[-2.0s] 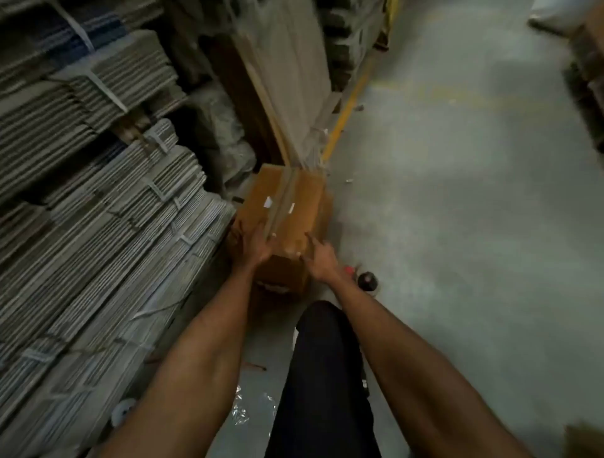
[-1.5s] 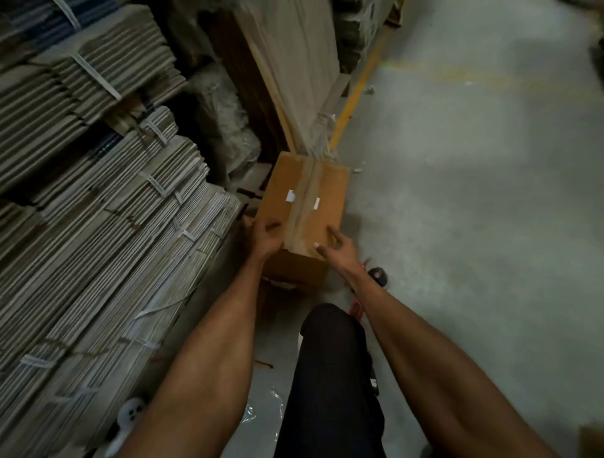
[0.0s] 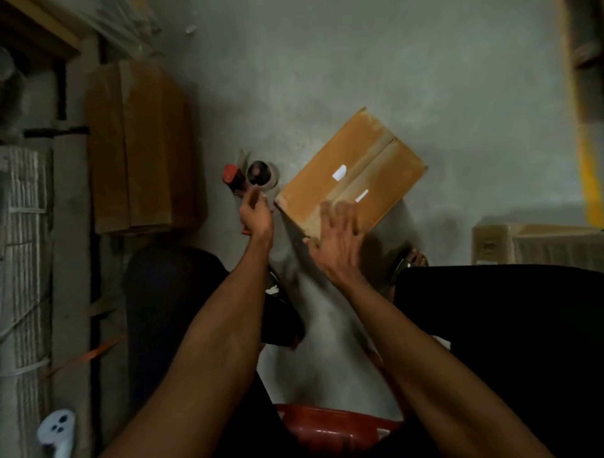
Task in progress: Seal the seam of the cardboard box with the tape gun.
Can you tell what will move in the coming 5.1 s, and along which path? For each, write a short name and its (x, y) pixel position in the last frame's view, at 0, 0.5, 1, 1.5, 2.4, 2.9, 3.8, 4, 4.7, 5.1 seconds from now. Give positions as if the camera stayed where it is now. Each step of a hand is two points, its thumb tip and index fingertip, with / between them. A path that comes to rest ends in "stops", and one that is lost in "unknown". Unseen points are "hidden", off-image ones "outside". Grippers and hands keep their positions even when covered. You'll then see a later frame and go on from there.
small brown cardboard box with white labels: (351, 179) (349, 180) (349, 180) (347, 187) (319, 210) stops
red and black tape gun: (249, 183) (247, 184) (247, 166) (313, 141) (336, 134) (335, 132) (367, 156) (374, 160) (359, 175) (346, 193)
left hand: (267, 203)/(266, 195) (265, 210)/(245, 207) (257, 181)/(252, 192) (320, 181)/(310, 187) (355, 171)/(336, 179) (354, 168)/(336, 178) (357, 205)/(355, 211) (359, 205)/(352, 208) (331, 211)/(331, 210) (316, 220)/(314, 220)
right hand: (307, 238)/(329, 201) (291, 231)/(291, 194) (284, 240)/(286, 193) (375, 187)/(386, 154) (366, 187)/(387, 150) (363, 178)/(352, 176) (390, 199)/(380, 197) (391, 200)/(380, 200) (415, 181)/(414, 183) (404, 186)/(405, 188)

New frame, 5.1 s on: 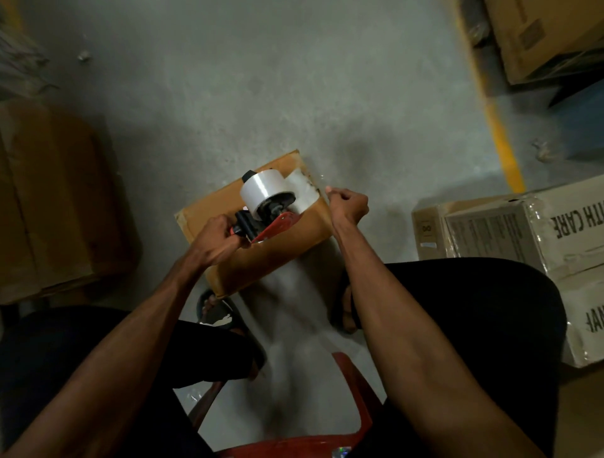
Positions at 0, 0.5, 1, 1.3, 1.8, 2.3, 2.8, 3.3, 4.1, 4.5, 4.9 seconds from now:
small brown cardboard box with white labels: (255, 224) (255, 224) (254, 223) (257, 222) (257, 222) (257, 225) (277, 202) (281, 199) (273, 202) stops
red and black tape gun: (269, 210) (277, 207) (280, 206) (257, 218) (210, 244) (209, 245) (240, 228) (216, 253) (216, 252) (215, 253) (212, 259)
left hand: (245, 243)/(241, 243) (245, 236)/(246, 237) (251, 231)/(247, 229) (223, 250)/(217, 252) (175, 274)/(167, 274) (175, 280)/(170, 274) (220, 262)/(214, 264) (189, 294)/(188, 290) (198, 281)/(187, 278) (198, 282)/(188, 282) (192, 282)/(183, 280)
right hand: (329, 190)/(331, 191) (326, 190)/(335, 191) (318, 193)/(318, 187) (304, 196)/(317, 189) (306, 196)/(320, 186) (207, 289)/(247, 235) (242, 269)/(269, 219) (247, 266)/(272, 206) (179, 271)/(240, 228) (196, 267)/(234, 229) (189, 278)/(236, 244)

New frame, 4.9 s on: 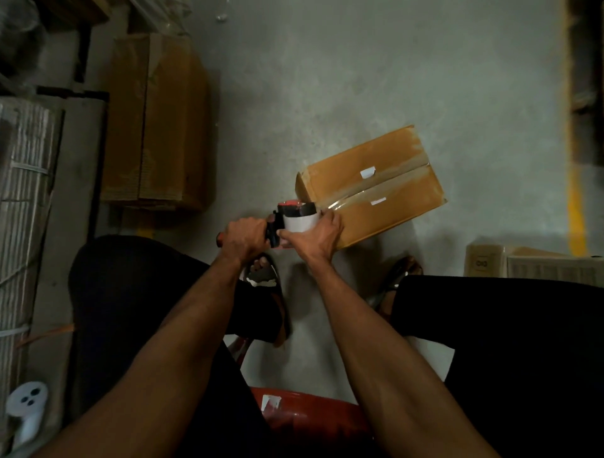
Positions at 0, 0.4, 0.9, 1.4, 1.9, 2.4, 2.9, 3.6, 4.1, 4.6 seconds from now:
small brown cardboard box with white labels: (372, 186) (371, 185) (371, 184) (367, 190) (360, 205) (360, 205) (359, 189) (353, 217) (352, 214) (353, 225)
red and black tape gun: (292, 221) (263, 209) (272, 203) (272, 203) (272, 203) (272, 203) (272, 203) (272, 203) (264, 203) (268, 172)
left hand: (269, 235)/(260, 231) (276, 222)/(260, 225) (304, 210)/(298, 207) (317, 200)/(306, 191) (318, 210)/(320, 189) (344, 245)/(347, 203) (334, 211)/(352, 188) (312, 210)/(311, 196) (290, 218)/(286, 224) (276, 191)/(272, 199)
right hand: (276, 228)/(319, 214) (311, 214)/(326, 207) (310, 209)/(324, 200) (331, 212)/(329, 200) (379, 219)/(373, 209) (411, 219)/(404, 218) (388, 220)/(396, 177) (362, 245)/(374, 224) (312, 227)/(313, 187) (315, 228)/(327, 186)

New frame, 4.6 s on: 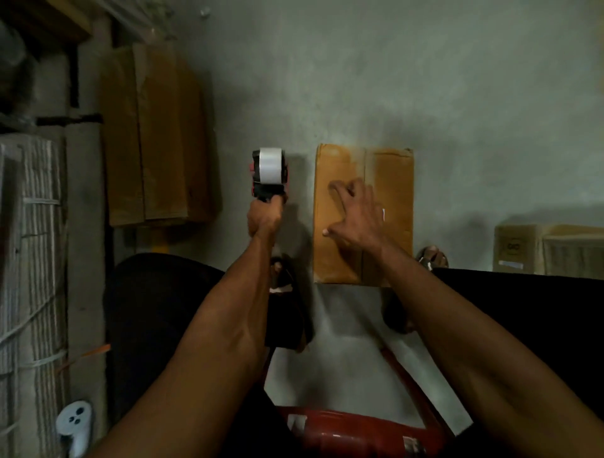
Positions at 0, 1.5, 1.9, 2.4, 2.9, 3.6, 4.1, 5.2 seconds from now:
red and black tape gun: (270, 178) (361, 189) (372, 176) (371, 141) (363, 141) (361, 148) (364, 143) (312, 146)
left hand: (280, 197)/(277, 204) (345, 231)/(351, 229) (343, 215)/(351, 222) (338, 164)/(334, 165) (331, 162)/(332, 161) (335, 162)/(326, 161) (332, 156)/(323, 154) (276, 164)/(274, 166)
right hand: (324, 233)/(333, 187) (401, 207)/(384, 210) (392, 200)/(390, 199) (418, 164)/(415, 162) (421, 162)/(415, 167) (420, 164)/(413, 167) (410, 165)/(410, 165) (305, 200)/(334, 162)

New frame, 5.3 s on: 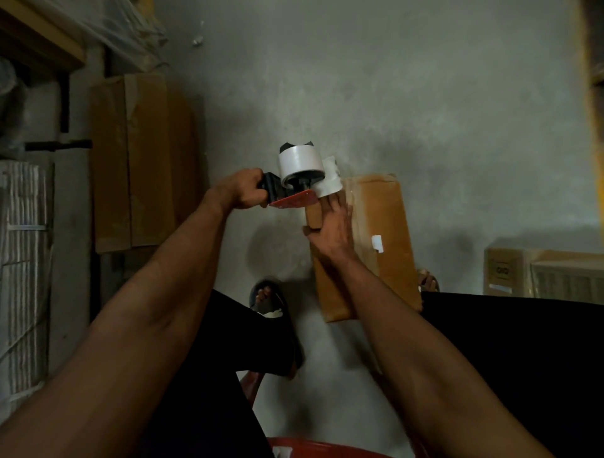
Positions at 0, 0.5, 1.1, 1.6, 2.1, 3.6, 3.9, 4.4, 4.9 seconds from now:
small brown cardboard box with white labels: (361, 246) (373, 240) (372, 239) (372, 239) (364, 245) (359, 256) stops
red and black tape gun: (299, 177) (286, 197) (289, 196) (267, 203) (273, 215) stops
left hand: (265, 199)/(264, 199) (260, 220)/(251, 216) (264, 216)/(251, 210) (255, 221)/(241, 217) (296, 197)/(296, 206) (325, 173)/(323, 201) (325, 170)/(317, 174) (336, 175)/(331, 191) (329, 174)/(322, 182)
right hand: (303, 229)/(321, 191) (313, 232)/(331, 187) (268, 210)/(318, 187) (299, 232)/(315, 199) (310, 248)/(307, 203) (383, 172)/(370, 187) (391, 172)/(397, 165) (364, 180)/(369, 187) (396, 166)/(400, 170)

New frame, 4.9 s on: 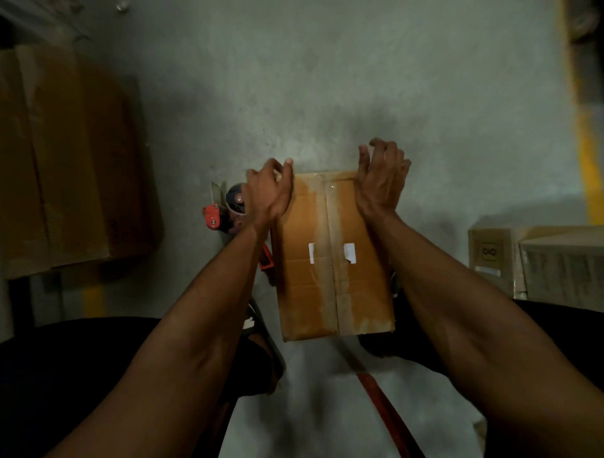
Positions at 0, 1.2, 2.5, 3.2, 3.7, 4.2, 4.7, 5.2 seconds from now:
small brown cardboard box with white labels: (331, 253) (365, 222) (325, 253) stops
red and black tape gun: (232, 211) (232, 211) (232, 211) (235, 211) (227, 196) (262, 210) (293, 232) (319, 234)
left hand: (289, 159)/(283, 169) (328, 277)/(277, 246) (280, 235)/(248, 205) (262, 240)/(265, 241) (237, 228)/(235, 234) (280, 291)/(275, 310) (303, 321)/(285, 336) (299, 314)/(294, 324)
right hand: (366, 144)/(372, 148) (338, 295)/(371, 264) (339, 245)/(357, 202) (283, 267)/(283, 215) (286, 271)/(283, 220) (317, 277)/(314, 234) (351, 262)/(320, 289) (353, 258)/(356, 256)

